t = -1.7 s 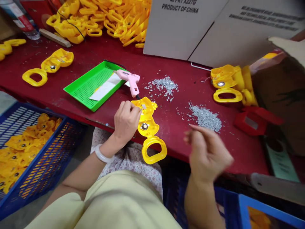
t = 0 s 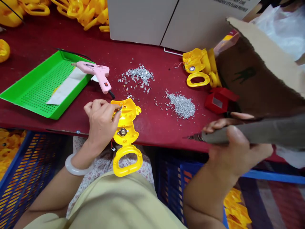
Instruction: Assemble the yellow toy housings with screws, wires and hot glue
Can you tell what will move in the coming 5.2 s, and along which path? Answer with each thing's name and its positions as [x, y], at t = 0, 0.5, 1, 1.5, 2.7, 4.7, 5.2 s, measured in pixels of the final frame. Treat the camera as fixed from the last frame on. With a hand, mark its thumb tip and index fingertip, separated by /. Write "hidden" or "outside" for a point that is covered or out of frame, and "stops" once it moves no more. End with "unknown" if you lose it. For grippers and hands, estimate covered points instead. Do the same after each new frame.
grey electric screwdriver: [257, 132] [219, 48] [196, 88] hidden hidden hidden hidden
yellow toy housing with ring handle: [126, 134] [122, 133] [121, 136] [117, 138] [123, 135] [125, 133] [126, 133]
left hand: [120, 111]/[119, 110] [114, 113]/[113, 111] [123, 122]/[125, 116] [137, 136]/[137, 139] [116, 114]/[114, 112] [121, 117]/[120, 123] [122, 117]/[121, 122]
right hand: [227, 133]/[232, 119] [184, 60]/[181, 60] [219, 71]/[213, 64] unknown

